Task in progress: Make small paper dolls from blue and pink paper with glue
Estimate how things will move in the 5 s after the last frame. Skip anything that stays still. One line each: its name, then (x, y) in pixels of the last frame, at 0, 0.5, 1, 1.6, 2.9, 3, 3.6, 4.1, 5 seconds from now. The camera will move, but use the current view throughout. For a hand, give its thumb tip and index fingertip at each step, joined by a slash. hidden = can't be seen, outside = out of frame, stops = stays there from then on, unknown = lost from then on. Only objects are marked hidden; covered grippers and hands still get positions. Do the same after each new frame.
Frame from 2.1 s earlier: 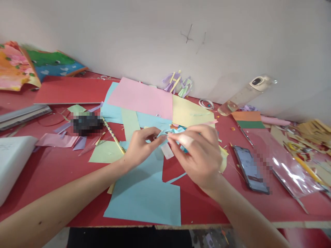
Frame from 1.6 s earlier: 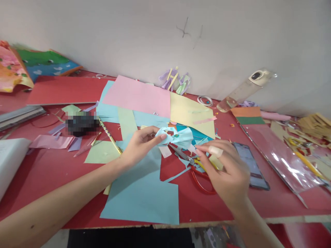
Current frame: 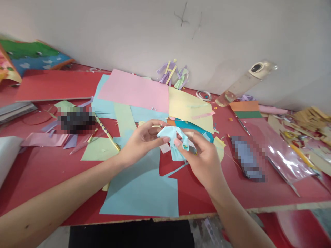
light blue pleated paper doll: (175, 140) (166, 147) (167, 146) (168, 151) (168, 151) (169, 151) (165, 150) (164, 150) (171, 144)
scissors with yellow and red handles: (191, 156) (191, 156) (203, 158) (223, 161) (201, 155) (201, 155) (197, 155) (199, 157) (199, 161)
left hand: (170, 138)/(167, 127) (166, 135)/(166, 126) (165, 132)/(164, 131) (168, 134)/(170, 133) (165, 131)/(168, 132) (166, 131)/(169, 132) (165, 131)/(168, 131) (165, 131)/(168, 131) (168, 137)/(171, 128)
right hand: (176, 140)/(174, 138) (202, 167)/(196, 157) unknown

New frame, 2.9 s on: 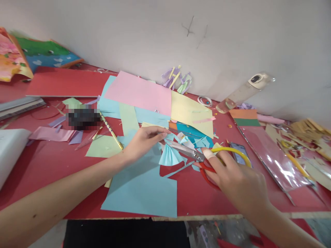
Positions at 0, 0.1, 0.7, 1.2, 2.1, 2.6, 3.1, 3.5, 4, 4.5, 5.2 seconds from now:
light blue pleated paper doll: (170, 152) (171, 152) (167, 150) (166, 151) (173, 145) (176, 149) (179, 149) (178, 148) (173, 148) (173, 148) (171, 138)
scissors with yellow and red handles: (202, 157) (202, 157) (198, 157) (199, 160) (199, 164) (215, 168) stops
left hand: (168, 132)/(171, 134) (169, 132)/(171, 134) (168, 132)/(170, 133) (168, 132)/(170, 133) (171, 138)/(174, 130) (173, 145)/(175, 137) (168, 136)/(180, 133) (169, 139)/(180, 134) (172, 140)/(176, 137) (172, 142)/(174, 137) (172, 142)/(177, 135)
right hand: (206, 161)/(208, 151) (206, 161)/(208, 151) (202, 163)/(201, 150) (209, 164)/(204, 154) (204, 173)/(202, 161) (181, 150)/(178, 144) (176, 144)/(178, 142) (177, 144)/(175, 142) (175, 144)/(174, 142) (174, 146)/(173, 141) (178, 144)/(174, 141)

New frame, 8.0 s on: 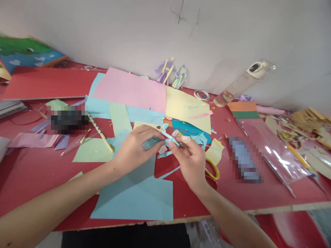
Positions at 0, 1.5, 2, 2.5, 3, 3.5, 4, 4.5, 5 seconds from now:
light blue pleated paper doll: (165, 140) (159, 130) (164, 133) (168, 131) (164, 136) (166, 139) (171, 142) (172, 144) (167, 142)
left hand: (163, 141)/(165, 141) (161, 137)/(154, 110) (163, 145)/(163, 119) (161, 138)/(167, 132) (161, 142)/(161, 144) (162, 140)/(160, 145) (162, 141)/(162, 150) (163, 143)/(164, 150) (161, 140)/(160, 145)
right hand: (170, 143)/(172, 143) (178, 146)/(171, 140) (168, 142)/(174, 130) (172, 139)/(177, 129) (167, 141)/(171, 132) stops

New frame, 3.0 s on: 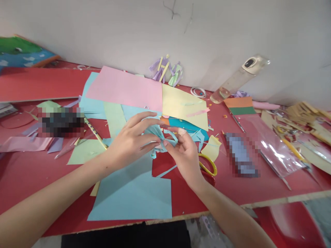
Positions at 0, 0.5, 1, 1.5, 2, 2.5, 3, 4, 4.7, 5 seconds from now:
light blue pleated paper doll: (160, 135) (162, 138) (168, 140) (168, 142) (164, 141) (165, 144) (165, 145) (160, 140) (166, 138) (158, 145)
left hand: (158, 140)/(158, 143) (158, 139)/(156, 144) (159, 140)/(159, 148) (159, 142)/(161, 149) (157, 139)/(156, 144) (158, 142)/(155, 148) (158, 143)/(156, 151) (148, 128)/(153, 131) (160, 152)/(170, 121) (156, 149)/(166, 129)
right hand: (164, 140)/(167, 130) (163, 142)/(166, 131) (163, 142)/(167, 129) (163, 141)/(169, 129) (162, 141)/(168, 130) (159, 147)/(166, 130) (159, 148)/(164, 131) (163, 140)/(165, 130) (173, 139)/(170, 135) (168, 145)/(166, 141)

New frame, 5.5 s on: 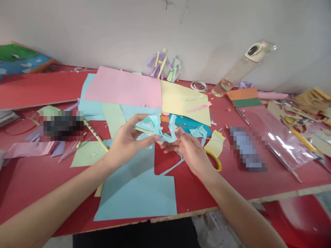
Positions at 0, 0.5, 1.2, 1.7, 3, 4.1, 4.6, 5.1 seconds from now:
light blue pleated paper doll: (157, 129) (165, 125) (151, 121) (148, 120) (158, 128) stops
small white glue bottle: (159, 145) (159, 145) (159, 145) (166, 139) (185, 144) (178, 151) stops
left hand: (162, 136)/(155, 122) (161, 142)/(162, 129) (156, 130)/(148, 132) (152, 128)/(143, 131) (160, 139)/(157, 133) stops
right hand: (177, 128)/(165, 136) (171, 132)/(171, 134) (176, 134)/(175, 127) (165, 140)/(165, 137) (177, 144)/(188, 133) (171, 152)/(179, 140) stops

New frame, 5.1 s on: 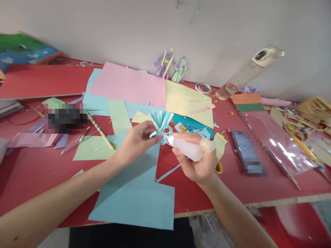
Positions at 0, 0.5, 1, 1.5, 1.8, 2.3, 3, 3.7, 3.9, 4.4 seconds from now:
small white glue bottle: (187, 148) (195, 126) hidden hidden hidden hidden hidden hidden hidden hidden
right hand: (173, 151)/(184, 139) (188, 129)/(198, 130) (172, 138)/(177, 131) (167, 139)/(175, 128) (167, 138)/(173, 127) (169, 136)/(173, 125) (167, 136)/(175, 124) (166, 137)/(172, 126) stops

